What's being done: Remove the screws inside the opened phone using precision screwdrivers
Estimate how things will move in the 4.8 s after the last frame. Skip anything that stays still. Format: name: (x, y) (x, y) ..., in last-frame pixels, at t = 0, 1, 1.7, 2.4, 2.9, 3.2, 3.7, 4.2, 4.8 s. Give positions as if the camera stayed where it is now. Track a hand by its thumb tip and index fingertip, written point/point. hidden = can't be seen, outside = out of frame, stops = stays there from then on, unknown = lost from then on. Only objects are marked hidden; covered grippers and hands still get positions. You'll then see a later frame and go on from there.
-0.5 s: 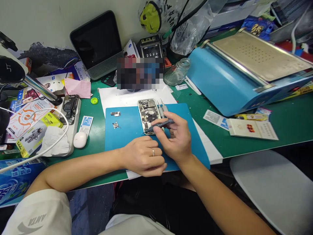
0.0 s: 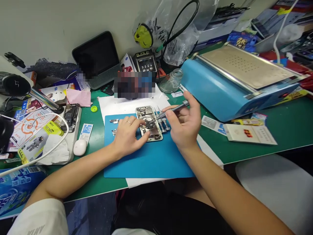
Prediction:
gray precision screwdriver: (169, 112) (165, 116) (162, 117) stops
right hand: (167, 111)/(184, 91) (162, 119)/(172, 101) (161, 120)/(170, 100) (159, 121)/(168, 102) (157, 122)/(167, 103) stops

